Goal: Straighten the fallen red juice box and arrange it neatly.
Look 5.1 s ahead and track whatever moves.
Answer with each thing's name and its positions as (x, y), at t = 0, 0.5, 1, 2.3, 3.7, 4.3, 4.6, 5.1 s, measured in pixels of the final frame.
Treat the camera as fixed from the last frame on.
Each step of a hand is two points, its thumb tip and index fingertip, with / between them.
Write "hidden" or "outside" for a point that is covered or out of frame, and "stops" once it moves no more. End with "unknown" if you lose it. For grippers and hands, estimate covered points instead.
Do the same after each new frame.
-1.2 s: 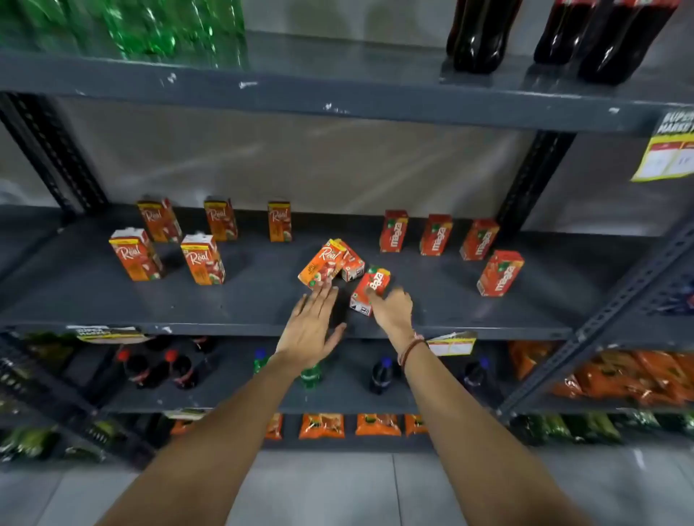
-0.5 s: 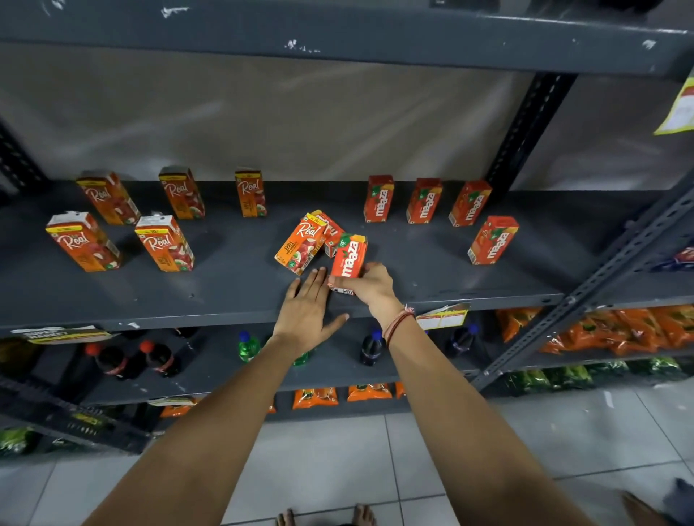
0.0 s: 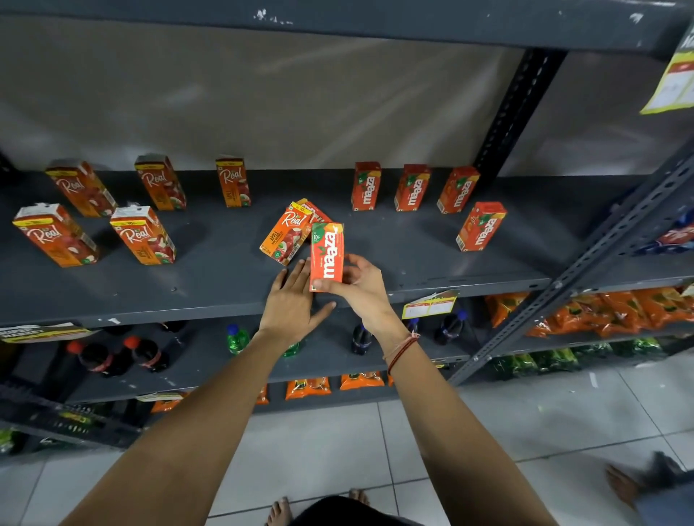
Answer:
red Maaza juice box: (327, 256) (358, 244) (418, 226) stops
red Maaza juice box: (316, 213) (316, 213) (316, 213) (307, 220) (348, 222) (372, 226) stops
orange Real juice box: (287, 233) (287, 233) (287, 233) (287, 233) (287, 233) (287, 233) (287, 233) (268, 242)
left hand: (332, 302)/(316, 266) (333, 301)/(313, 266) (334, 299)/(314, 265) (333, 301)/(313, 268) (331, 301)/(312, 267) (332, 301)/(314, 265) (332, 300)/(315, 264) (256, 288)/(252, 279)
right hand: (314, 284)/(337, 261) (340, 274)/(362, 252) (405, 253)/(422, 231) (300, 236)/(311, 227) (338, 249)/(353, 230) (362, 248)/(371, 227) (372, 251)/(382, 234) (278, 246)/(291, 260)

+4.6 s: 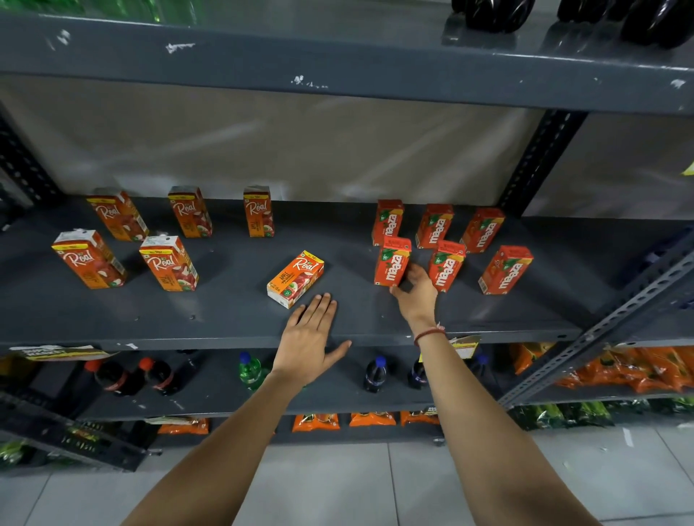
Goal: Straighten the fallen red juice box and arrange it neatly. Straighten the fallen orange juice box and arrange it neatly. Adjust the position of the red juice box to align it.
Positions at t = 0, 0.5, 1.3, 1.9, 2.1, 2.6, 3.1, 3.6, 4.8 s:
orange Real juice box: (296, 278) (294, 279) (277, 268) (275, 271) (277, 260) (250, 260) stops
left hand: (348, 338)/(332, 300) (271, 323)/(269, 312) (246, 313)/(235, 299) (246, 313)/(236, 299) (246, 312)/(236, 299) (245, 312)/(232, 297) (245, 312)/(234, 298) (247, 315)/(237, 299) (402, 283)/(385, 285)
right hand: (390, 289)/(401, 272) (297, 280)/(309, 294) (257, 298)/(286, 283) (255, 304)/(283, 281) (257, 292)/(280, 273) (241, 285)/(259, 260) (243, 291)/(258, 267) (297, 292)/(309, 276) (422, 286)/(444, 281)

